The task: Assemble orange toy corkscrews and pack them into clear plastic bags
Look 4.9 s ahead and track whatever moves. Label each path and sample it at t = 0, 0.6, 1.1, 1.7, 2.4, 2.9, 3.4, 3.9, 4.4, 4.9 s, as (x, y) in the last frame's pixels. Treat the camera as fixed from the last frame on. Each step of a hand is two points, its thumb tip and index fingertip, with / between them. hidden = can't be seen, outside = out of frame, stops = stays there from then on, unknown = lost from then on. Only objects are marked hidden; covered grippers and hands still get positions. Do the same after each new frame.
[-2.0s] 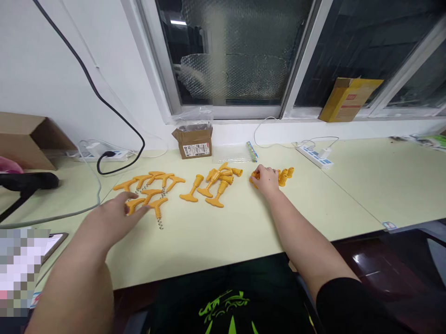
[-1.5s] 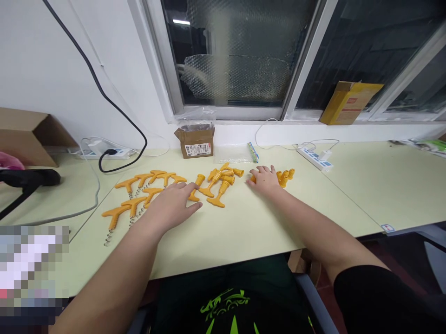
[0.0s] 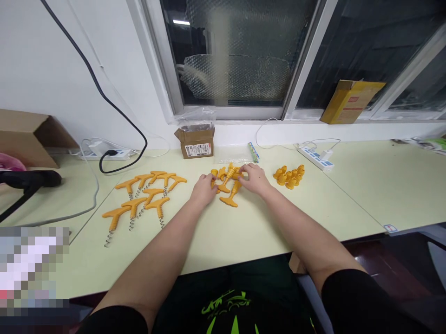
orange toy corkscrew: (215, 176) (222, 184) (217, 178) (197, 176) (178, 178) (188, 190) (182, 189) stops
orange toy corkscrew: (231, 196) (231, 198) (231, 198) (231, 198) (231, 198) (232, 197) (238, 197) (225, 188) (215, 188) (215, 184)
orange corkscrew cap: hidden (231, 180) (231, 179) (241, 177) (267, 180) stops
left hand: (216, 185)/(217, 180) (221, 191)/(220, 183) (213, 172)/(211, 172) (194, 171)/(195, 170) (181, 172)/(177, 171) (193, 193)/(191, 184) (184, 187)/(185, 183) (225, 191)/(223, 178) (216, 181)/(211, 181) (217, 184)/(213, 190)
right hand: (240, 177)/(240, 172) (232, 174)/(229, 168) (233, 172)/(236, 179) (239, 178)/(237, 171) (269, 178)/(270, 169) (234, 189)/(234, 186) (238, 184)/(237, 174) (231, 182)/(238, 179) (228, 191)/(228, 188) (231, 188)/(230, 184)

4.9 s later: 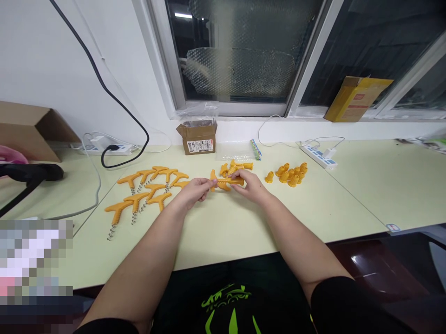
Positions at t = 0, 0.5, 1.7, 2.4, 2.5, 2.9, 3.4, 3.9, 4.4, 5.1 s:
orange toy corkscrew: (217, 181) (214, 180) (214, 182) (196, 183) (197, 185) (195, 187) (197, 188) (198, 185) hidden hidden
orange toy corkscrew: (225, 182) (225, 182) (225, 182) (225, 182) (225, 182) (225, 182) (224, 183) (227, 186) (218, 177) (212, 177)
orange corkscrew cap: (236, 181) (230, 185) (230, 185) (255, 176) (258, 178) (264, 178) stops
left hand: (219, 181)/(214, 187) (208, 172)/(204, 180) (217, 185)/(210, 186) (200, 178)/(191, 176) (201, 181)/(194, 178) (201, 188)/(197, 179) (203, 192)/(201, 186) (209, 184)/(209, 178) (221, 181)/(218, 178) (212, 174)/(208, 176)
right hand: (233, 185)/(232, 181) (227, 187)/(223, 182) (227, 188)/(224, 182) (256, 176)/(255, 171) (261, 178)/(258, 173) (262, 176)/(261, 169) (226, 184)/(224, 175) (228, 183)/(229, 182) (232, 171)/(238, 163) (234, 181)/(235, 178)

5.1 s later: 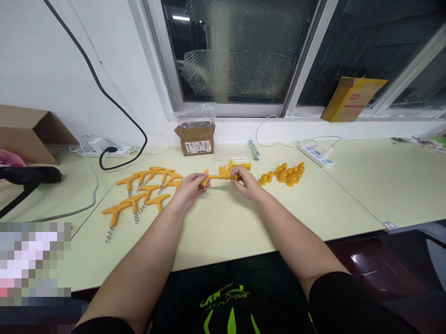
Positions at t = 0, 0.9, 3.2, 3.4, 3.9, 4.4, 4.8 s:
orange toy corkscrew: (210, 177) (196, 177) (189, 169) stops
orange toy corkscrew: (224, 173) (224, 173) (225, 179) (223, 179) (212, 180) (202, 174) (203, 181)
orange corkscrew cap: (229, 176) (258, 173) stops
orange corkscrew cap: hidden (239, 175) (239, 179) (238, 178) (233, 181) (246, 173) (249, 174)
left hand: (210, 174)/(207, 176) (199, 174)/(191, 174) (161, 228)/(161, 218) (207, 208)/(212, 197) (214, 177)/(209, 170) (204, 175)/(200, 172) (207, 187)/(206, 179)
right hand: (232, 181)/(233, 178) (258, 177)/(256, 172) (235, 182)/(237, 179) (234, 173)/(237, 176) (228, 183)/(232, 181) (243, 176)/(242, 168) (249, 176)/(249, 173)

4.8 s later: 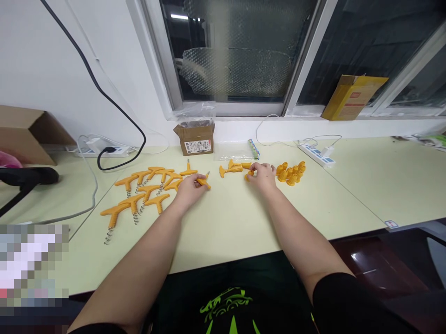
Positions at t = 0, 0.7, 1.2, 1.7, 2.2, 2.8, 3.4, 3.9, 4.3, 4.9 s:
orange toy corkscrew: (225, 171) (225, 171) (222, 174) (219, 176) (212, 182) (213, 176) (203, 176) (199, 176) (206, 192) (200, 191)
orange corkscrew cap: (237, 169) (234, 176) (232, 181) (235, 180) (230, 184) (233, 179) (234, 177) (249, 173) (252, 175) (259, 176)
left hand: (207, 187)/(206, 179) (203, 188)/(202, 186) (195, 186)/(198, 182) (216, 191)/(219, 182) (212, 180)/(209, 174) (210, 180)/(208, 177) (205, 175)/(197, 177) (203, 173)/(199, 172) (212, 191)/(208, 188) (203, 189)/(204, 189)
right hand: (250, 176)/(250, 172) (231, 183)/(231, 169) (234, 184)/(229, 176) (234, 175)/(233, 178) (230, 186)/(230, 182) (231, 183)/(227, 177) (234, 181)/(232, 175) (244, 175)/(245, 170) (249, 177)/(250, 173) (233, 181)/(232, 167)

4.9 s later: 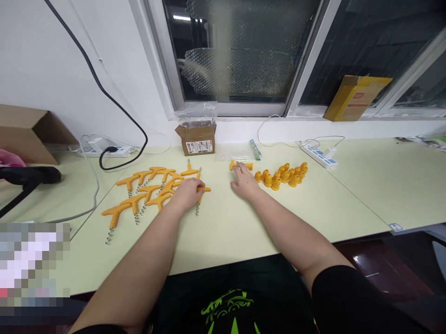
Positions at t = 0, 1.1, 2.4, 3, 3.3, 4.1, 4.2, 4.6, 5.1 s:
orange toy corkscrew: (233, 165) (215, 183) (208, 177) (203, 174) (204, 175) (171, 164) (163, 165) (171, 210) (172, 200)
orange corkscrew cap: (247, 166) (234, 182) (239, 175) (289, 189) stops
left hand: (204, 190)/(205, 189) (216, 186)/(218, 179) (207, 174)/(203, 180) (206, 171)/(200, 179) (206, 172)/(201, 181) (177, 162)/(168, 160) (171, 165)/(158, 161) (179, 212)/(173, 206) (179, 198)/(174, 197)
right hand: (234, 182)/(233, 168) (232, 174)/(232, 181) (239, 179)/(236, 174) (289, 189)/(290, 183) (278, 185)/(276, 178) (280, 185)/(280, 179) (282, 187)/(281, 183) (290, 215)/(289, 210) (290, 221)/(288, 217)

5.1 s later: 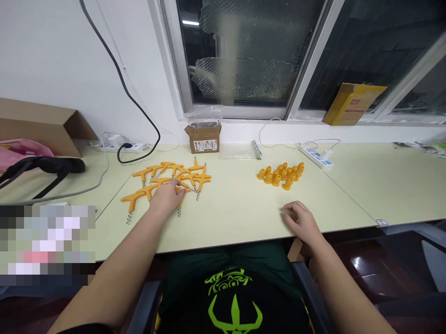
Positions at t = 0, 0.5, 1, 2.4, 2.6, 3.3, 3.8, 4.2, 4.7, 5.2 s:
orange toy corkscrew: (201, 182) (201, 182) (205, 181) (218, 173) (215, 174) (213, 172) (208, 169) (212, 171) (214, 173) (216, 176)
orange toy corkscrew: (180, 190) (176, 190) (171, 190) stops
orange corkscrew cap: (261, 173) (261, 173) hidden (261, 175) (261, 174) (231, 171) (236, 176) (244, 171) (238, 170) (235, 175)
left hand: (186, 190)/(182, 188) (206, 162)/(203, 165) (209, 182)/(210, 176) (213, 162)/(217, 169) (212, 163)/(215, 171) (219, 172)/(212, 172) (215, 169)/(207, 169) (220, 172)/(211, 171) (222, 174)/(214, 173) (225, 176)/(217, 175)
right hand: (285, 213)/(284, 210) (260, 172)/(268, 180) (248, 178)/(248, 171) (263, 171)/(262, 169) (263, 172)/(262, 172) (243, 179)/(239, 167) (235, 180)/(237, 181) (242, 171)/(245, 164) (240, 173)/(242, 167) (239, 180)/(238, 174)

